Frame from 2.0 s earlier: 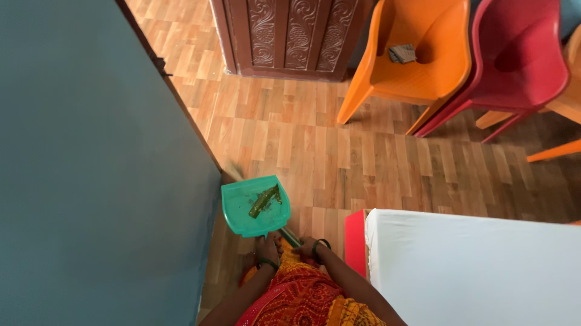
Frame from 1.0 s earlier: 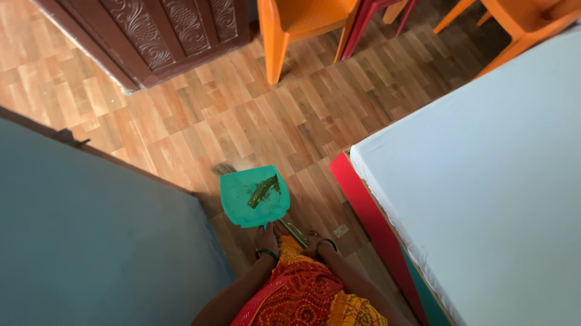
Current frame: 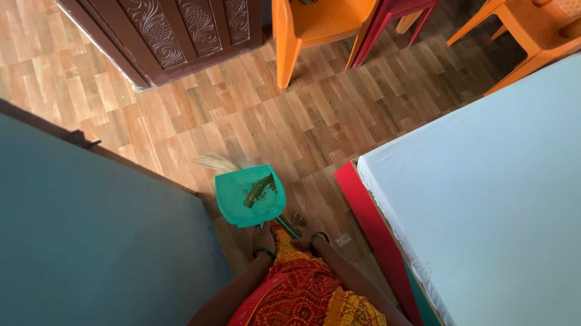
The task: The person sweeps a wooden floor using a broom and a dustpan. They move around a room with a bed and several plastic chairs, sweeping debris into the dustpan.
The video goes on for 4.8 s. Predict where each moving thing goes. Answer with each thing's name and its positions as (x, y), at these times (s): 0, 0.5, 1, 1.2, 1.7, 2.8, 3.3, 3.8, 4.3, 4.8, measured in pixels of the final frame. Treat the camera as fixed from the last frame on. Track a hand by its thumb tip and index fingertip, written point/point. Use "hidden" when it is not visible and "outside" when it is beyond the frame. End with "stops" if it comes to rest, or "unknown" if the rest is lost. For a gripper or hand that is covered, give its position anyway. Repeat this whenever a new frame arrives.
green plastic dustpan: (251, 196) (261, 164) (292, 138) (299, 133) (314, 101) (330, 74) (334, 62) (366, 57) (382, 54) (410, 43)
grass broom with green handle: (281, 220) (335, 157) (321, 160) (347, 121) (335, 133) (340, 109) (385, 104) (377, 91) (416, 93) (414, 81)
left hand: (265, 219)/(270, 227) (275, 188)/(280, 193) (302, 162)/(306, 168) (308, 156)/(310, 163) (317, 125)/(318, 132) (326, 95)/(325, 102) (332, 82)/(331, 89) (363, 76)/(361, 83) (378, 70)/(376, 78) (405, 59)/(400, 63)
right hand: (286, 243)/(294, 223) (313, 184)/(315, 194) (318, 182)/(331, 175) (329, 166)/(333, 171) (325, 150)/(333, 159) (327, 128)/(338, 124) (353, 113)/(353, 126) (366, 110)/(374, 113) (386, 103)/(383, 115) (397, 95)/(408, 102)

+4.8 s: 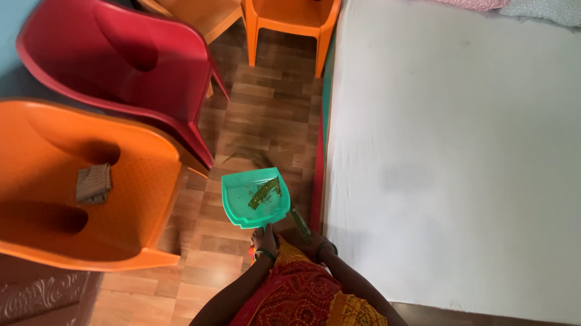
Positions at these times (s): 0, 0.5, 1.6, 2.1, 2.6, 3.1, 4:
green plastic dustpan: (256, 197) (243, 170) (239, 145) (240, 124) (253, 107) (260, 96) (255, 57)
grass broom with green handle: (293, 210) (288, 172) (270, 171) (298, 103) (283, 132) (311, 78) (304, 56)
left hand: (269, 218)/(269, 222) (255, 194)/(259, 199) (248, 164)/(251, 172) (252, 144)/(254, 152) (265, 125)/(269, 133) (272, 114)/(275, 121) (266, 73)/(268, 80)
right hand: (298, 247)/(309, 231) (288, 215)/(299, 220) (274, 194)/(286, 197) (294, 156)/(303, 160) (300, 156)/(307, 152) (308, 125)/(323, 120) (317, 91)/(322, 91)

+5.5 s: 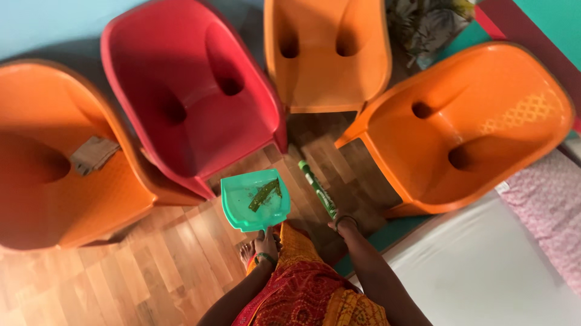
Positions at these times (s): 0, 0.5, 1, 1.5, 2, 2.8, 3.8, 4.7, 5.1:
green plastic dustpan: (255, 200) (240, 216) (215, 239) (189, 244) (201, 220) (193, 247) outside outside outside
grass broom with green handle: (305, 168) (305, 202) (261, 241) (261, 198) (236, 165) (219, 186) (189, 282) (126, 280) (84, 254)
left hand: (268, 224)/(272, 231) (256, 239)/(260, 246) (231, 263)/(237, 267) (212, 264)/(218, 267) (224, 234)/(229, 234) (222, 256)/(230, 256) outside outside outside
right hand: (327, 224)/(337, 208) (312, 254)/(324, 246) (267, 274)/(282, 263) (257, 245)/(269, 248) (268, 212)/(276, 201) (283, 202)/(276, 185) (217, 311)/(230, 299) (144, 307)/(158, 307) (141, 282)/(151, 271)

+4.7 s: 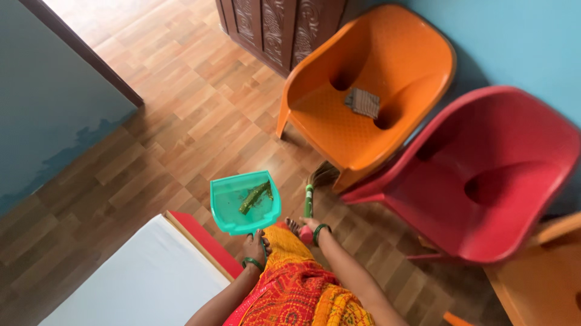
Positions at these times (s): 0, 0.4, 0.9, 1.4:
green plastic dustpan: (245, 203) (254, 169) (246, 166) (235, 165)
grass broom with green handle: (310, 188) (314, 145) (311, 140) (307, 148)
left hand: (258, 224)/(263, 231) (266, 192)/(270, 198) (260, 185)/(265, 190) (250, 185)/(255, 189)
right hand: (294, 212)/(294, 223) (307, 198)/(315, 201) (303, 181)/(313, 184) (297, 189)/(306, 195)

